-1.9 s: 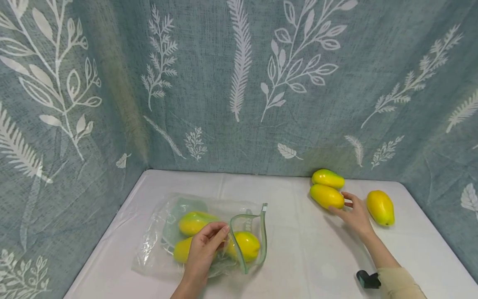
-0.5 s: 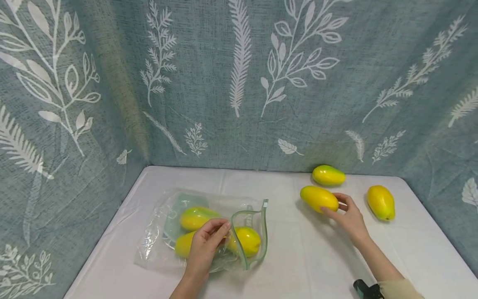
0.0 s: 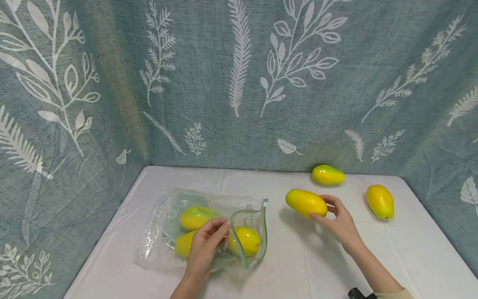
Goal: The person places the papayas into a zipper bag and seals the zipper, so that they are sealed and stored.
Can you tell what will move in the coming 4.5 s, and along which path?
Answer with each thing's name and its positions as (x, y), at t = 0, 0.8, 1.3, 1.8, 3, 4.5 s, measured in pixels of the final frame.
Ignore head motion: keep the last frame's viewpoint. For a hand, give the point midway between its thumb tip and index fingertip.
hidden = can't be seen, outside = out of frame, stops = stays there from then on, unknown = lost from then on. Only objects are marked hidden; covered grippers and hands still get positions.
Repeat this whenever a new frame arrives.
clear zipper bag with green seal: (207, 232) (206, 230) (205, 230) (205, 230) (206, 210) (210, 218)
yellow papaya: (306, 203) (284, 216) (271, 219) (241, 222) (215, 217) (215, 217)
left hand: (221, 218) (218, 214) (215, 209) (211, 204) (185, 169) (188, 185)
right hand: (304, 202) (283, 213) (270, 215) (250, 214) (300, 201) (330, 184)

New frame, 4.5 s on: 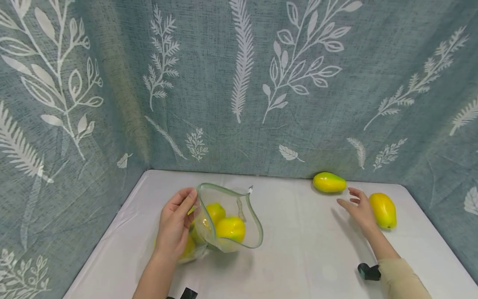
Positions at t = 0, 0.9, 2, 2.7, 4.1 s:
clear zipper bag with green seal: (211, 224) (210, 231) (209, 232) (209, 233) (209, 238)
yellow papaya with green stripe: (329, 183) (329, 183) (329, 183) (328, 183) (310, 198)
left hand: (188, 190) (195, 201) (197, 204) (198, 205) (200, 209)
right hand: (331, 191) (329, 185) (326, 187) (325, 187) (310, 200)

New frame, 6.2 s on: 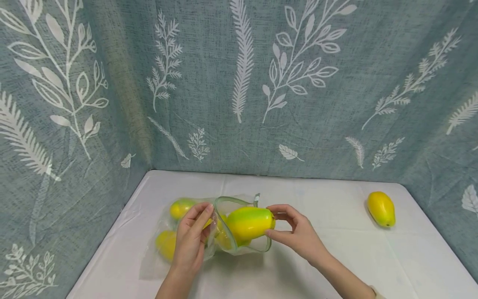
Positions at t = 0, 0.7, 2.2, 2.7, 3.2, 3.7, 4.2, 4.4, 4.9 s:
yellow papaya with green stripe: (249, 224) (218, 234) stops
yellow papaya: (381, 209) (381, 209) (381, 208) (382, 208) (381, 208) (382, 208) (382, 208) (382, 207) (368, 203)
left hand: (205, 204) (205, 204) (208, 213) (209, 212) (209, 212) (210, 213) (211, 211) stops
right hand: (256, 218) (248, 221) (358, 207) (369, 209) (376, 209) (374, 212) (375, 211) (376, 211) (364, 206)

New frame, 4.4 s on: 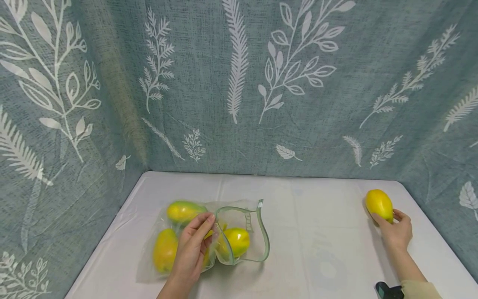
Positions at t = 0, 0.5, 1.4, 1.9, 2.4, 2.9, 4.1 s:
yellow papaya: (379, 206) (366, 201) (318, 200) (299, 209) (275, 227) (248, 235) (236, 244)
left hand: (207, 214) (207, 213) (207, 215) (207, 215) (207, 214) (208, 213) (221, 220)
right hand: (373, 210) (361, 205) (315, 203) (298, 212) (276, 224) (252, 231) (260, 213)

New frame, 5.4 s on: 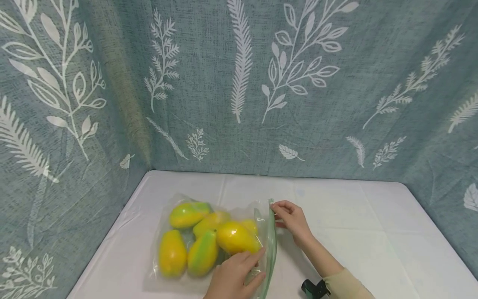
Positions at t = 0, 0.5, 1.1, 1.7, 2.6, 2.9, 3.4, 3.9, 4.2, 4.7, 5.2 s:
clear zipper bag with green seal: (213, 243) (212, 245) (213, 245) (222, 245) stops
left hand: (257, 258) (257, 271) (260, 238) (262, 190) (259, 199) (258, 199) (258, 198) (256, 194) stops
right hand: (261, 205) (260, 205) (262, 204) (261, 204) (261, 203) (260, 203) (260, 205) (259, 211) (259, 214) (259, 219) (258, 223)

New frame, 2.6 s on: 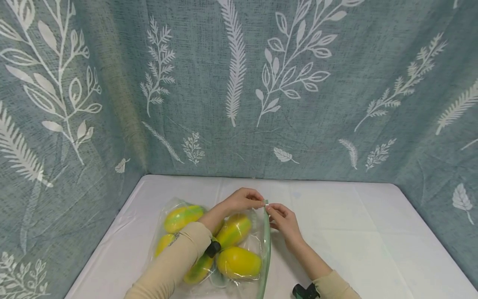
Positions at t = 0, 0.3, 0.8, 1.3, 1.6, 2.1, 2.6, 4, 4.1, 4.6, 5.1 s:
left hand: (254, 201) (254, 201) (254, 201) (251, 196) (251, 196) (251, 194) (249, 194) (247, 193) stops
right hand: (257, 205) (256, 205) (256, 207) (255, 213) (255, 216) (254, 221) (254, 225) (254, 252) (254, 255) (255, 266) (258, 277)

